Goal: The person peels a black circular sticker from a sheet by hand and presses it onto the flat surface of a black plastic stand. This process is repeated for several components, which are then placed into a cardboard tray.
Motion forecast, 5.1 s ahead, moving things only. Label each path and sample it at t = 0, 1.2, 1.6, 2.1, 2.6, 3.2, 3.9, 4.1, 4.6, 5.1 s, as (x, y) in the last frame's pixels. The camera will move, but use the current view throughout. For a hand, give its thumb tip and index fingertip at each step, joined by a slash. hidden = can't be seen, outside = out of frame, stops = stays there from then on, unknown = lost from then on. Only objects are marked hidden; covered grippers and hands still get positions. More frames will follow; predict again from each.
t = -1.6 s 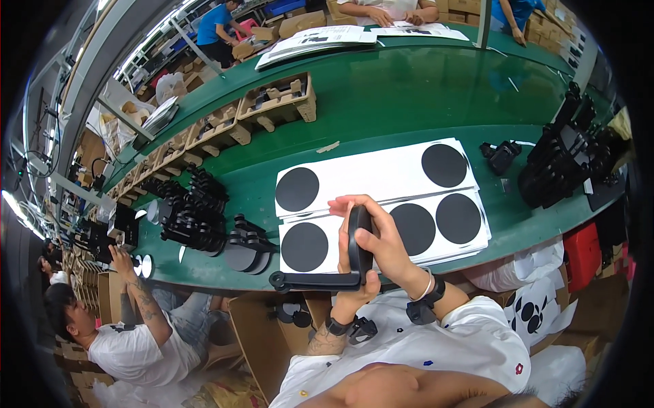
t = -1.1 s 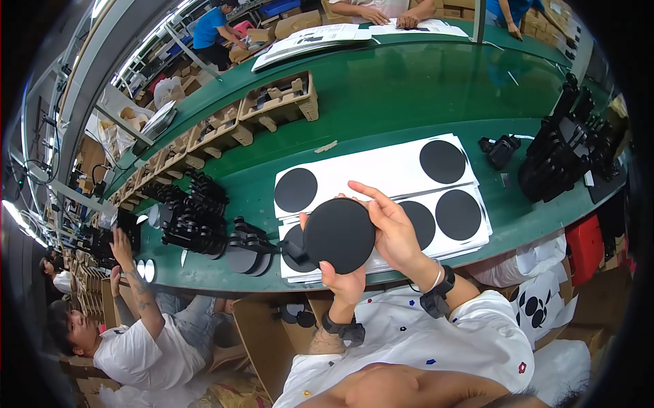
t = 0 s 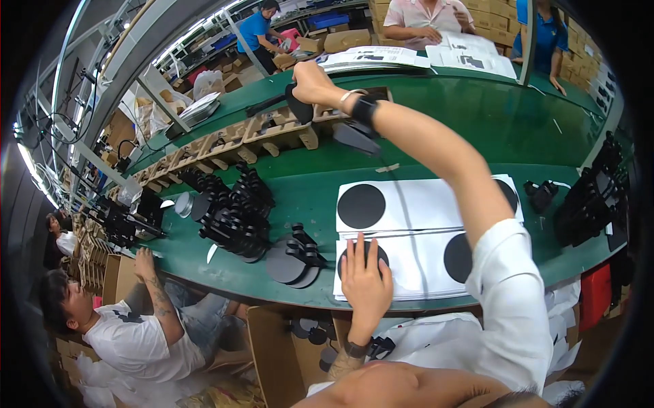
black plastic stand: hidden hidden hidden hidden (280, 254) (265, 251) (217, 271) (302, 293) (370, 283) (367, 291)
black round sticker: (363, 262) (363, 262) (354, 255) (286, 315) (385, 276) (389, 274) (395, 270) (399, 283) (383, 297) (376, 301)
left hand: (381, 262)/(373, 241) (382, 278)/(349, 263) (359, 270)/(347, 271) (251, 334)/(273, 334) (253, 299)/(256, 292) (266, 270)/(247, 235) (208, 294)/(205, 248) (256, 311)/(278, 246) (321, 304)/(345, 242) (322, 314)/(336, 250)
right hand: (301, 87)/(302, 82) (394, 291)/(386, 228) (400, 295)/(402, 240) (402, 298)/(399, 247) (403, 287)/(404, 279) (396, 274)/(399, 267) (402, 271)/(408, 267) (413, 275)/(420, 271) (408, 285)/(416, 284) (400, 292)/(410, 289)

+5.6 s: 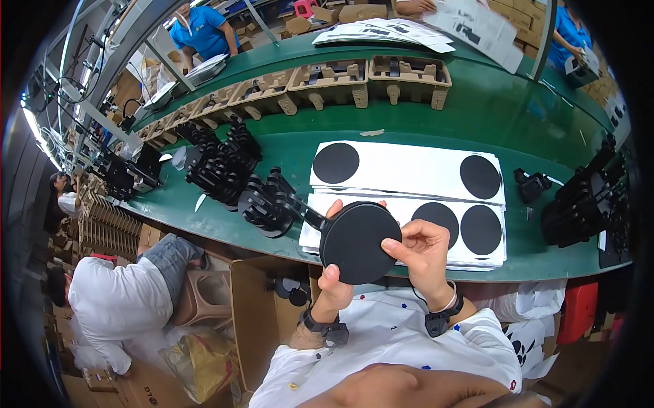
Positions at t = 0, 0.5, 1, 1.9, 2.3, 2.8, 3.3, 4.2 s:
black plastic stand: (357, 241) (342, 238) (350, 239) (338, 239) (329, 239) (309, 238) (291, 238) (288, 230)
black round sticker: (363, 244) (390, 244) (357, 242) (342, 241) (330, 241) (314, 237) (288, 238) (280, 229)
left hand: (332, 264)/(331, 198) (297, 255)/(323, 199) (299, 254)/(329, 198) (281, 253)/(316, 199) (299, 259)/(309, 198) (306, 265)/(282, 208) (254, 255)/(265, 201) (249, 238)/(276, 193)
right hand: (386, 244)/(391, 241) (404, 235)/(410, 233) (382, 240)/(389, 240) (366, 240)/(374, 242) (354, 243)/(362, 243) (327, 230)/(335, 229) (307, 247)/(328, 227) (301, 248)/(296, 226)

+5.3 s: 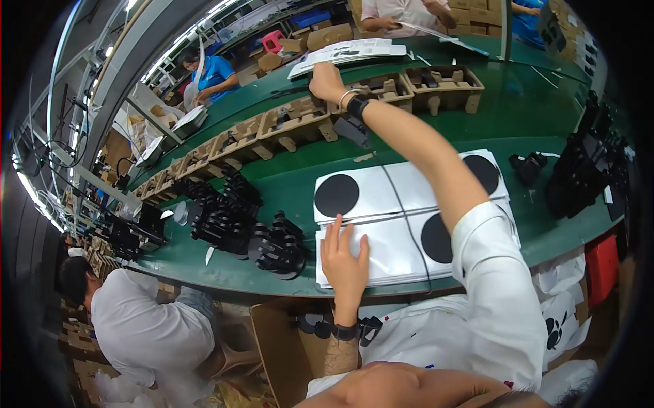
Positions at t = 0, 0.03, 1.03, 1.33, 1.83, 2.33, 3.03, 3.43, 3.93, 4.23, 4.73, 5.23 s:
black plastic stand: hidden hidden hidden hidden (260, 238) (260, 238) (232, 237) (263, 271) (306, 274) (299, 275) (287, 276) (276, 273)
black round sticker: (336, 195) (336, 195) (336, 195) (323, 197) (321, 195) (410, 226) (393, 268) (350, 263) (329, 271) (325, 271) (309, 274) (288, 271)
left hand: (360, 235)/(349, 227) (359, 235)/(348, 227) (346, 213)/(298, 179) (344, 210)/(297, 183) (340, 210)/(311, 187) (279, 261)/(251, 245) (246, 253)/(236, 221) (226, 292)/(236, 238) (268, 284)/(287, 238) unknown
right hand: (311, 79)/(311, 73) (308, 81)/(309, 76) (336, 187)/(323, 183) (327, 187)/(316, 177) (341, 190)/(330, 181) (437, 220)/(437, 217) (419, 263)/(417, 261) (367, 264)/(380, 257) (345, 273)/(357, 270) (339, 275)/(350, 272) (326, 272)/(335, 268) (312, 263)/(325, 261)

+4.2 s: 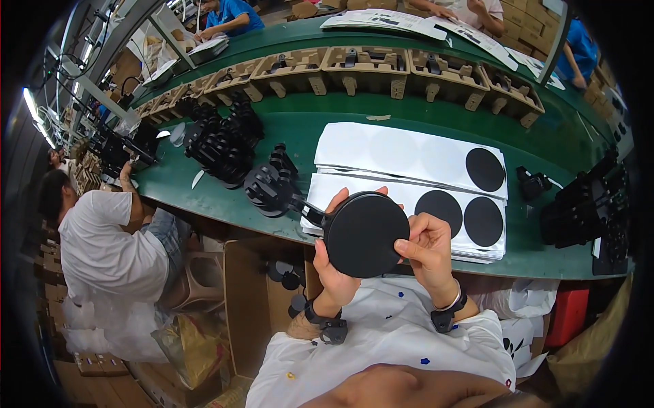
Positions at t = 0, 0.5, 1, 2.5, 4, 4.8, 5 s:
black plastic stand: (360, 233) (346, 232) (322, 224) (325, 50) hidden hidden hidden
black round sticker: (369, 235) (352, 233) (326, 224) hidden hidden hidden hidden
right hand: (396, 243)/(409, 242) (381, 236)/(392, 235) (360, 222)/(378, 223) (327, 27)/(327, 25) (448, 220)/(445, 196) (397, 230)/(385, 205) (402, 227)/(389, 202)

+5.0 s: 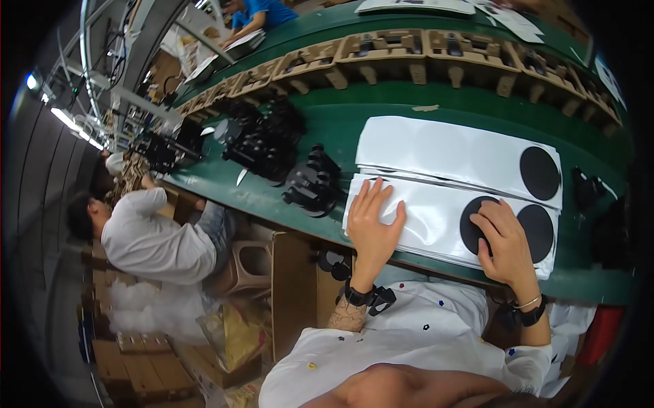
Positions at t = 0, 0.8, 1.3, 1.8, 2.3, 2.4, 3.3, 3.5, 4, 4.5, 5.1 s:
black plastic stand: (311, 184) (311, 184) (311, 184) (311, 182) (241, 210) (277, 226) (384, 215) (380, 216) (366, 215) (332, 203) (361, 185)
black round sticker: (477, 225) (495, 240) (586, 221) (467, 203) (459, 214) (448, 219) (397, 219) (393, 220) (380, 217) (342, 202) hidden
left hand: (399, 203)/(389, 190) (398, 202)/(390, 190) (297, 204)/(279, 186) (308, 204)/(311, 156) (222, 234)/(219, 187) (239, 249)/(247, 192) (336, 216)/(377, 172) (332, 218)/(376, 171) (363, 238)/(361, 179) (326, 219)/(331, 169) (369, 201)/(370, 186)
right hand: (485, 241)/(473, 214) (505, 238)/(500, 214) (598, 243)/(606, 223) (486, 217)/(498, 217) (479, 220)/(490, 220) (470, 219)/(482, 220) (422, 222)/(430, 220) (418, 222)/(425, 222) (398, 214)/(407, 215) (367, 224)/(372, 207) (392, 198)/(392, 184)

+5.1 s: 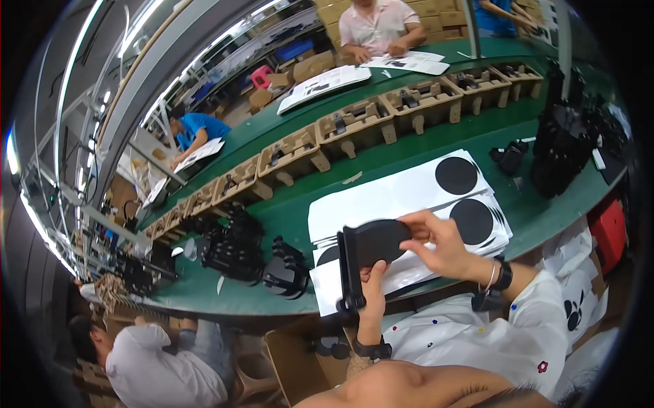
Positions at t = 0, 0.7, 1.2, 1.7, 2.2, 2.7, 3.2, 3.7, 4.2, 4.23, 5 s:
black plastic stand: (372, 245) (324, 130) hidden hidden hidden hidden hidden hidden hidden hidden hidden
black plastic stand: (285, 271) (285, 271) (285, 271) (285, 271) (285, 271) (285, 271) (285, 271) (285, 271) (285, 271) (285, 271) (254, 274)
black round sticker: (471, 221) (471, 221) (471, 221) (471, 221) (471, 221) (471, 221) (471, 221) (441, 233) (529, 239) (531, 241) (394, 250)
white backing sheet: (391, 198) (391, 198) (391, 198) (381, 206) (542, 131) (594, 246) hidden hidden hidden hidden hidden
white backing sheet: (407, 266) (407, 266) (407, 266) (407, 266) (407, 266) (407, 266) (407, 266) (407, 266) (377, 253) (375, 252) (360, 262)
left hand: (379, 260)/(373, 248) (387, 255)/(375, 244) (379, 254)/(370, 244) (377, 259)/(368, 249) (365, 256)/(356, 246) (363, 257)/(353, 246) (363, 255)/(353, 242) (361, 260)/(350, 249) (361, 254)/(348, 245) (358, 253)/(345, 244) (268, 286)/(257, 271)
right hand: (405, 243)/(400, 231) (312, 123)/(316, 119) (323, 162)/(328, 135) (414, 213)/(402, 195) (591, 172)/(586, 179) (612, 264)/(609, 269) (501, 219)/(493, 207) (442, 236)/(434, 228) (554, 225)/(548, 221) (551, 225)/(546, 222) (422, 234)/(427, 228)

